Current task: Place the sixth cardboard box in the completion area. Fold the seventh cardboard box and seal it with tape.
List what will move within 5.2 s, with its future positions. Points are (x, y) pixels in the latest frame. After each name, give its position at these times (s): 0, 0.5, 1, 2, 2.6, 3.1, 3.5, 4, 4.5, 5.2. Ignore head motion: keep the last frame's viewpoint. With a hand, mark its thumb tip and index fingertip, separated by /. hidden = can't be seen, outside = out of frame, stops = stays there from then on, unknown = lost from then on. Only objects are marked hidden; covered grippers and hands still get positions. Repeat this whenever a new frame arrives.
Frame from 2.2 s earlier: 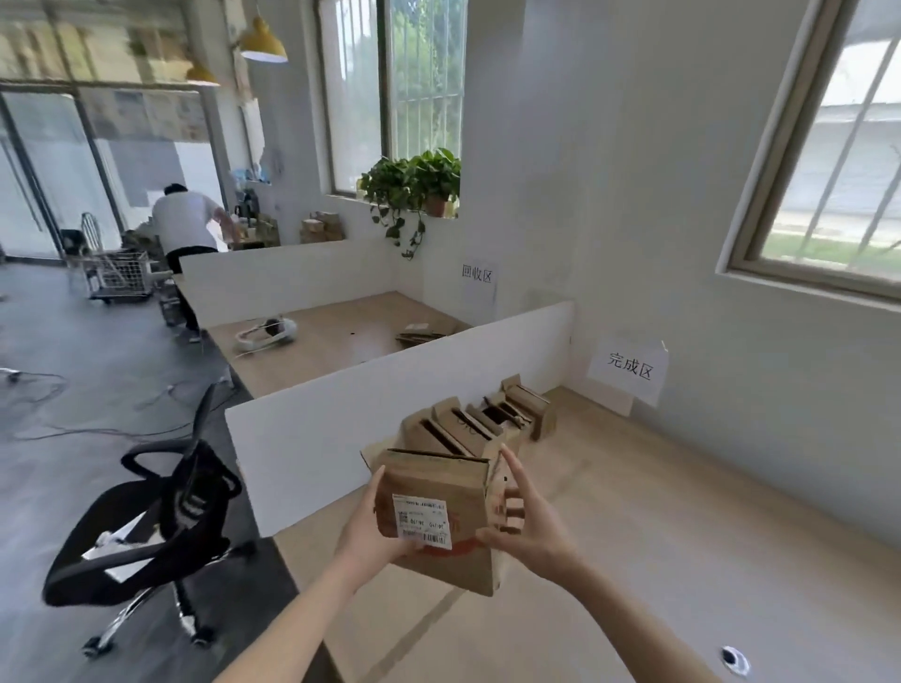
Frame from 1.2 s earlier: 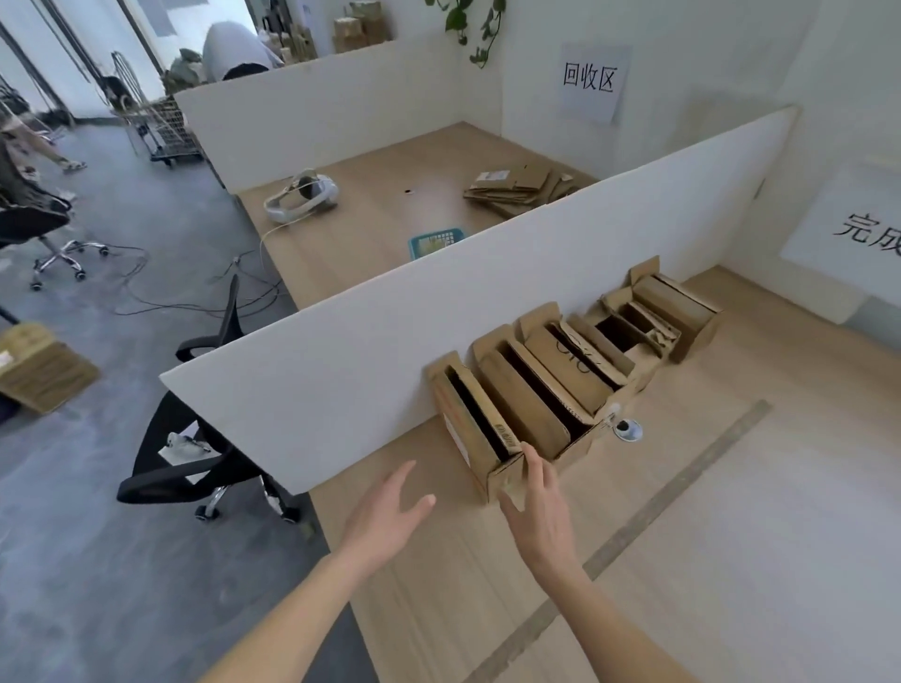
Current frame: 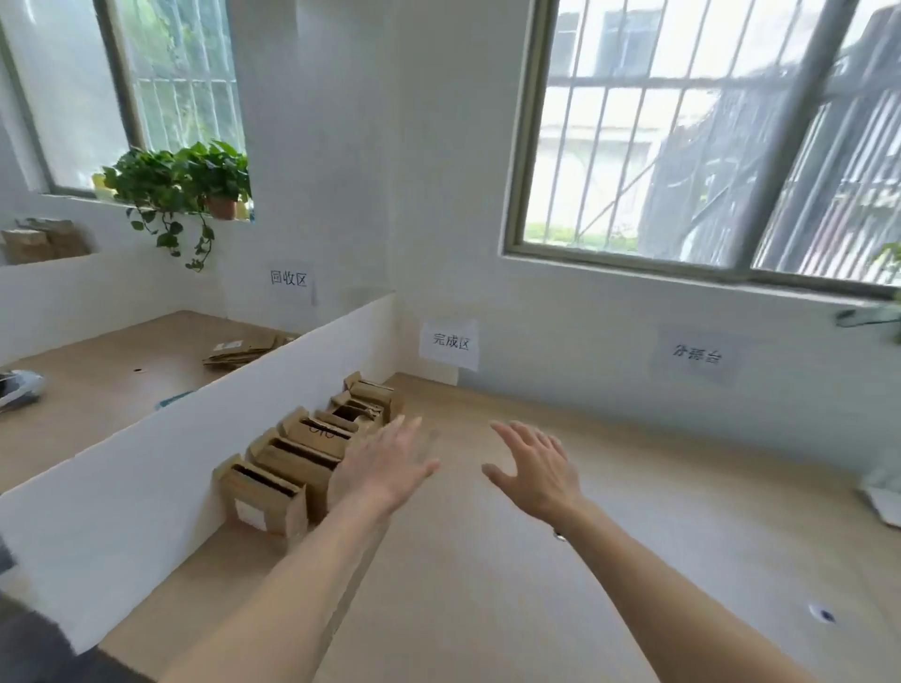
left hand: (441, 455)/(418, 412) (800, 516)/(757, 447) outside outside outside outside outside outside outside outside
right hand: (485, 462)/(495, 417) outside outside outside outside outside outside outside outside outside

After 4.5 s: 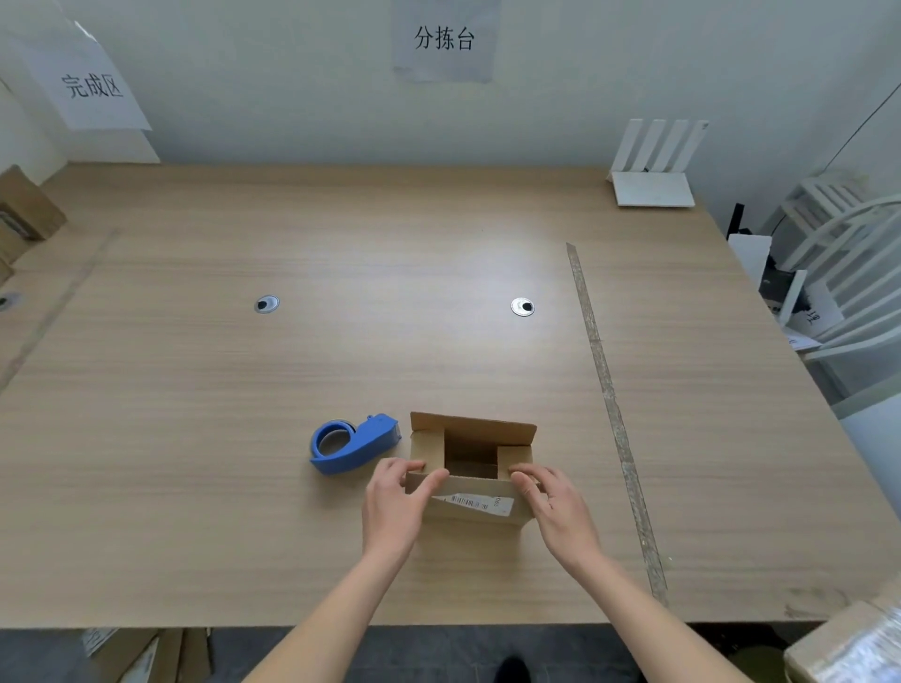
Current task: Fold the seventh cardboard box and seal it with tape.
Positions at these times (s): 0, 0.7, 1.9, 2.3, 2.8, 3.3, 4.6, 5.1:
small cardboard box with torn barcode label: (472, 472) (469, 485) (460, 482) (460, 474) (454, 477) (455, 477) (506, 485) (506, 485)
blue tape dispenser: (353, 444) (353, 444) (353, 444) (353, 444) (357, 442) (360, 449) (448, 485) (447, 488)
left hand: (444, 471)/(429, 467) (434, 486)/(421, 452) (436, 501)/(422, 454) (435, 496)/(424, 452) (366, 464)/(355, 421) (370, 462)/(363, 420) (463, 472)/(473, 452) (458, 480)/(470, 457)
right hand: (516, 473)/(509, 470) (505, 483)/(512, 454) (487, 493)/(494, 454) (488, 491)/(495, 453) (489, 491)/(496, 452) (490, 486)/(497, 446) (492, 472)/(483, 455) (489, 480)/(494, 486)

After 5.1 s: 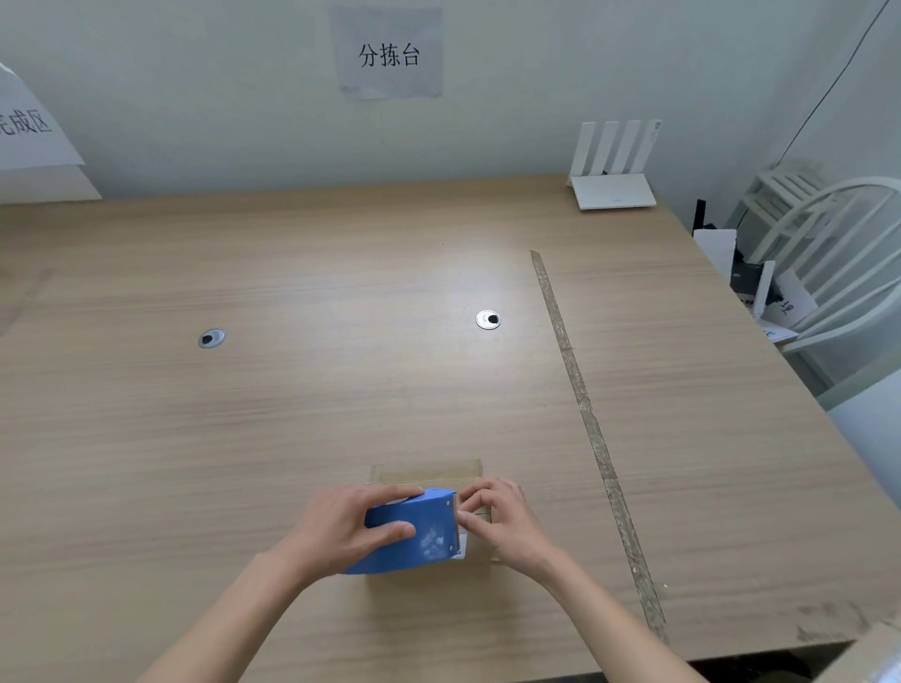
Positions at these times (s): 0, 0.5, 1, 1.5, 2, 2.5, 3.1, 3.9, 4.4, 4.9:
small cardboard box with torn barcode label: (436, 484) (436, 484) (436, 484) (436, 484) (436, 484) (436, 484) (466, 514) (342, 524) (311, 537) (295, 536)
blue tape dispenser: (404, 532) (408, 530) (412, 532) (416, 530) (419, 521) (419, 517) (405, 521) (310, 537) (284, 546) (312, 529)
left hand: (412, 523)/(426, 495) (416, 521)/(428, 487) (420, 520)/(433, 486) (430, 513)/(441, 481) (439, 503)/(443, 475) (440, 501)/(442, 473) (426, 500)/(433, 473) (333, 520)/(347, 493) (303, 528)/(320, 504) (335, 513)/(337, 503)
right hand: (454, 517)/(459, 523) (490, 519)/(491, 527) (506, 517)/(505, 525) (504, 517)/(500, 524) (493, 520)/(495, 519) (507, 522)/(500, 493) (459, 570)/(462, 475) (475, 574)/(471, 478) stops

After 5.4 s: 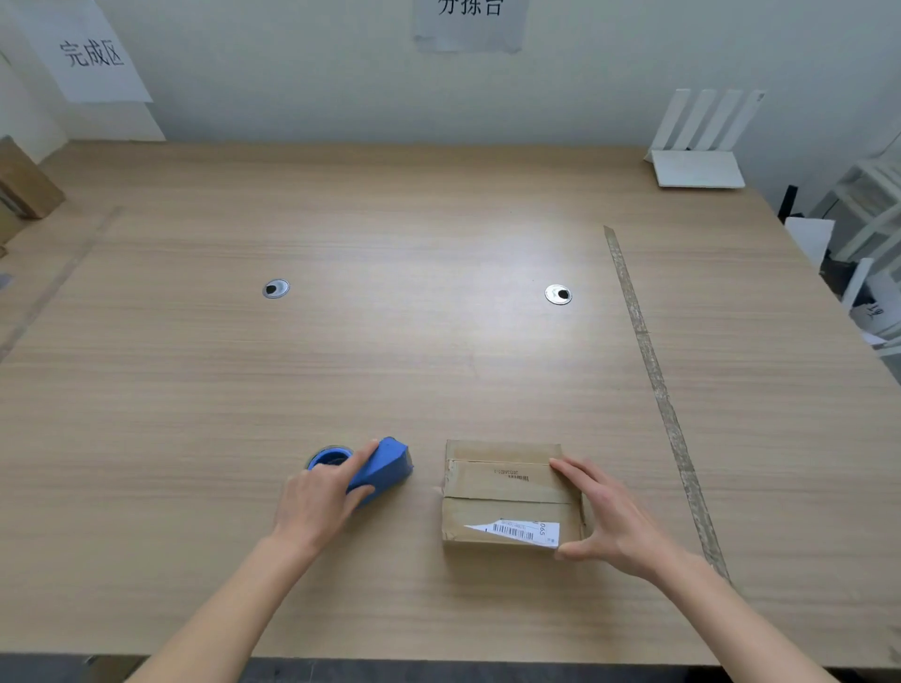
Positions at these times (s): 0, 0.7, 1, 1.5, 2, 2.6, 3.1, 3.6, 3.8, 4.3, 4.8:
small cardboard box with torn barcode label: (507, 496) (510, 496) (510, 495) (513, 472) (511, 477) (491, 440) stops
blue tape dispenser: (362, 472) (359, 477) (359, 477) (359, 477) (359, 477) (359, 477) (370, 475) (396, 450) (407, 458) (364, 503) (357, 497)
left hand: (371, 489)/(379, 439) (478, 504)/(441, 456) (471, 505)/(438, 467) (489, 498)/(482, 459) (511, 490)/(503, 430) (422, 463)/(398, 424) (383, 497)/(376, 456) (393, 464)/(402, 410) (401, 468)/(409, 412) (374, 489)/(385, 452) (367, 480)/(379, 444)
right hand: (556, 560)/(548, 457) (554, 563)/(548, 456) (553, 560)/(550, 455) (520, 528)/(562, 464) (532, 522)/(543, 466) (495, 486)/(513, 435) (492, 471)/(502, 419) (450, 435)/(439, 412) (456, 438)/(453, 440) (544, 472)/(546, 481) (529, 468)/(534, 487)

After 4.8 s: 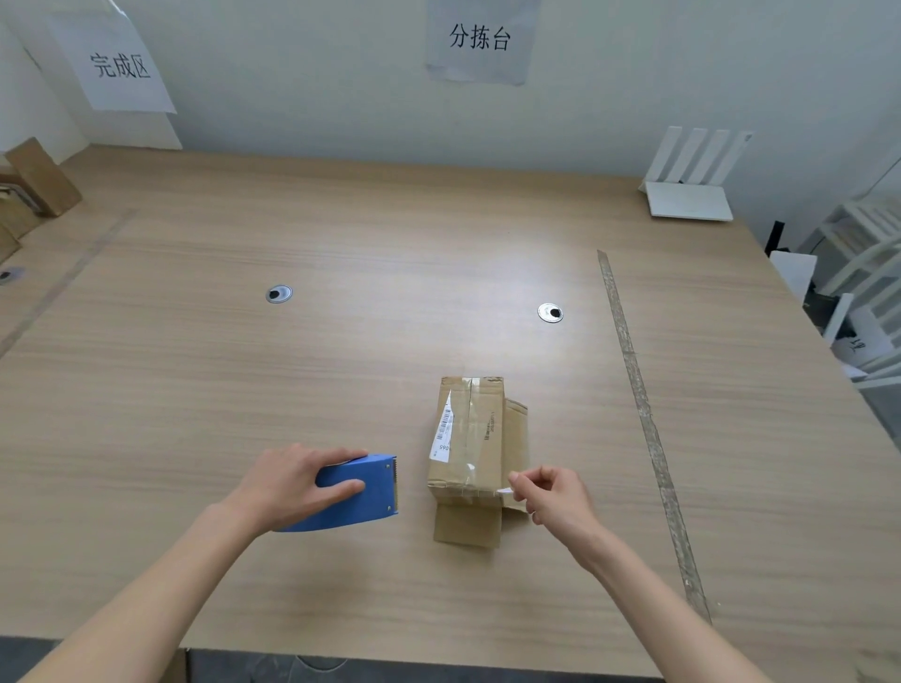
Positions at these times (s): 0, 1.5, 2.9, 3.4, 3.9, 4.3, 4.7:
small cardboard box with torn barcode label: (472, 449) (460, 435) (459, 434) (461, 438) (468, 446) stops
blue tape dispenser: (345, 494) (355, 477) (350, 462) (341, 462) stops
left hand: (355, 478)/(369, 446) (371, 462)/(378, 435) (360, 467)/(359, 442) (388, 468)/(378, 427) (431, 498)/(448, 462) (453, 499)/(447, 459) (459, 491)/(443, 463)
right hand: (511, 475)/(516, 494) (427, 478)/(433, 432) (400, 471)/(430, 434) (420, 490)/(434, 440) (484, 487)/(481, 453) (481, 494)/(479, 455) (476, 488)/(481, 457)

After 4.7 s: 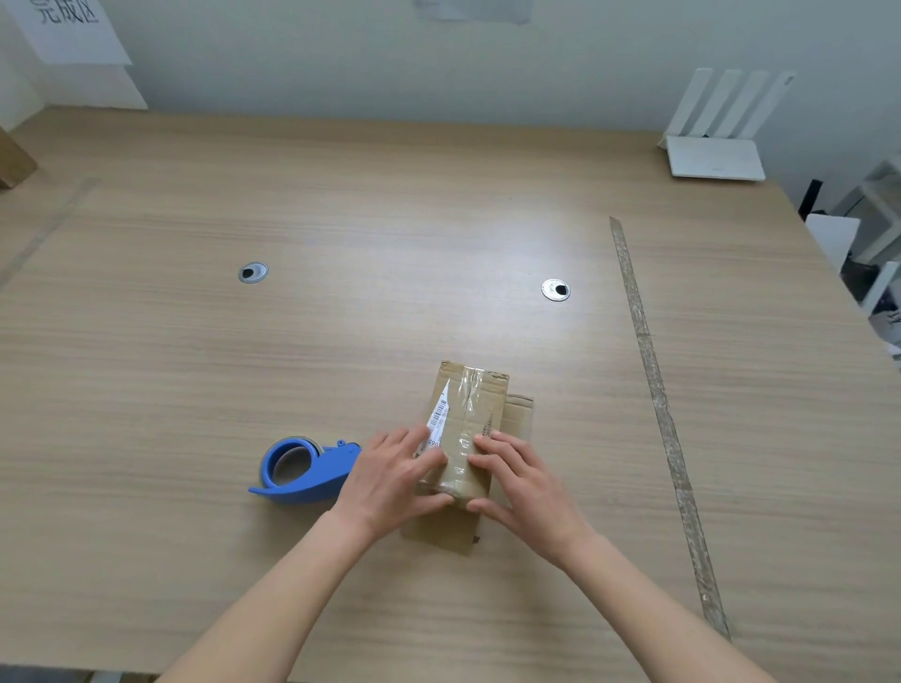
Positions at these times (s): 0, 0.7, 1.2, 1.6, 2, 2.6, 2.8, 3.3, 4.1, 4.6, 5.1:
small cardboard box with torn barcode label: (463, 444) (473, 446) (472, 478) (482, 424) (464, 425) (464, 430) (459, 431) (468, 428) stops
blue tape dispenser: (308, 472) (308, 472) (308, 472) (308, 472) (308, 472) (323, 468) (326, 468) (327, 449) (369, 504) (377, 499) (371, 496)
left hand: (449, 498)/(431, 467) (426, 482)/(436, 441) (446, 506)/(459, 421) (487, 498)/(451, 417) (466, 491)/(450, 435) (345, 489)/(325, 432) (346, 478)/(343, 437) (335, 461)/(348, 391) (395, 479)/(404, 441) (402, 475)/(409, 441) (399, 469)/(403, 440)
right hand: (467, 497)/(474, 459) (432, 493)/(482, 429) (545, 525)/(478, 450) (536, 474)/(515, 430) (492, 473)/(488, 428) (490, 461)/(486, 417) (477, 457)/(474, 410) (387, 419)/(379, 399) (542, 478)/(541, 480) (536, 481)/(534, 482) (511, 478)/(506, 479)

